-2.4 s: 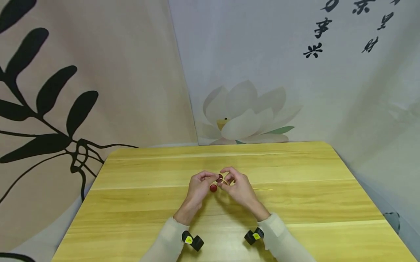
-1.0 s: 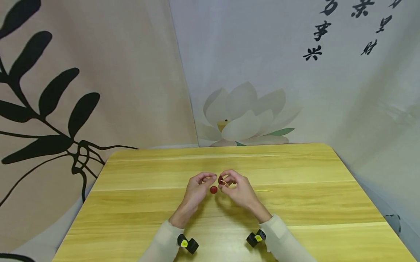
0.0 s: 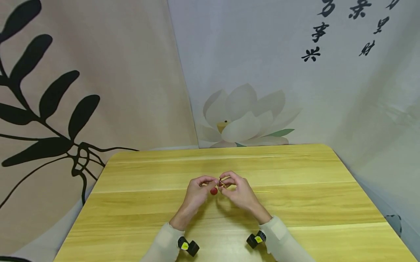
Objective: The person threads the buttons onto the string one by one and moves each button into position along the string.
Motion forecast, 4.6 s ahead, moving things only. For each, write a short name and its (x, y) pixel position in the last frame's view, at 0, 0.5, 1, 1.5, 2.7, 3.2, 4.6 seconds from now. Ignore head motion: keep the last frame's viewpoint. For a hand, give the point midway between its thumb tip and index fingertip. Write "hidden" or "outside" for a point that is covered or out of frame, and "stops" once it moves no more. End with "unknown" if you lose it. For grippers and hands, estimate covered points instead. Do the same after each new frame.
dark maroon button: (220, 183) (221, 183) (221, 183) (221, 183) (224, 184) (228, 185) (236, 185)
left hand: (213, 180) (214, 181) (213, 180) (211, 182) (206, 180) (204, 179) (203, 179)
right hand: (216, 184) (217, 184) (216, 184) (216, 184) (219, 185) (223, 185) (231, 186)

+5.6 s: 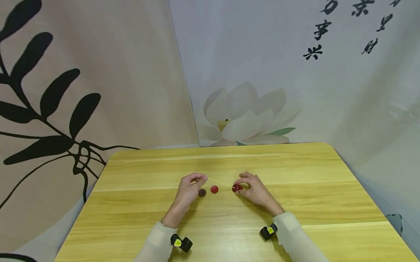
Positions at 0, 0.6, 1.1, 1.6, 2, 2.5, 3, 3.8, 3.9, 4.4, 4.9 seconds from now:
right hand: (232, 189) (231, 188) (225, 181) (215, 178) (213, 177) (212, 180) (211, 182) (213, 182) (212, 181) (217, 180) (221, 179)

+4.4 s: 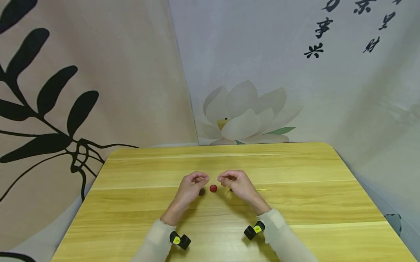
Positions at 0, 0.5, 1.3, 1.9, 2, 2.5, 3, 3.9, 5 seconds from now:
bright red button: (213, 188) (213, 188) (213, 188) (214, 188) (214, 188) (214, 189) (215, 189) (212, 184) (212, 179)
left hand: (205, 178) (205, 184) (209, 186) (210, 188) (210, 188) (209, 190) (210, 191) (207, 185) (207, 180)
right hand: (215, 180) (220, 179) (224, 178) (226, 180) (225, 181) (228, 181) (228, 179) (227, 179) (226, 175)

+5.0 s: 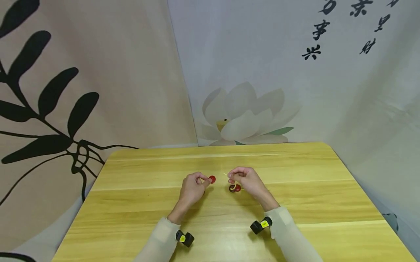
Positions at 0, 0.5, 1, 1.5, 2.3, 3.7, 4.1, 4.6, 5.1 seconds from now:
right hand: (225, 175) (225, 175) (224, 177) (221, 180) (221, 181) (219, 179) stops

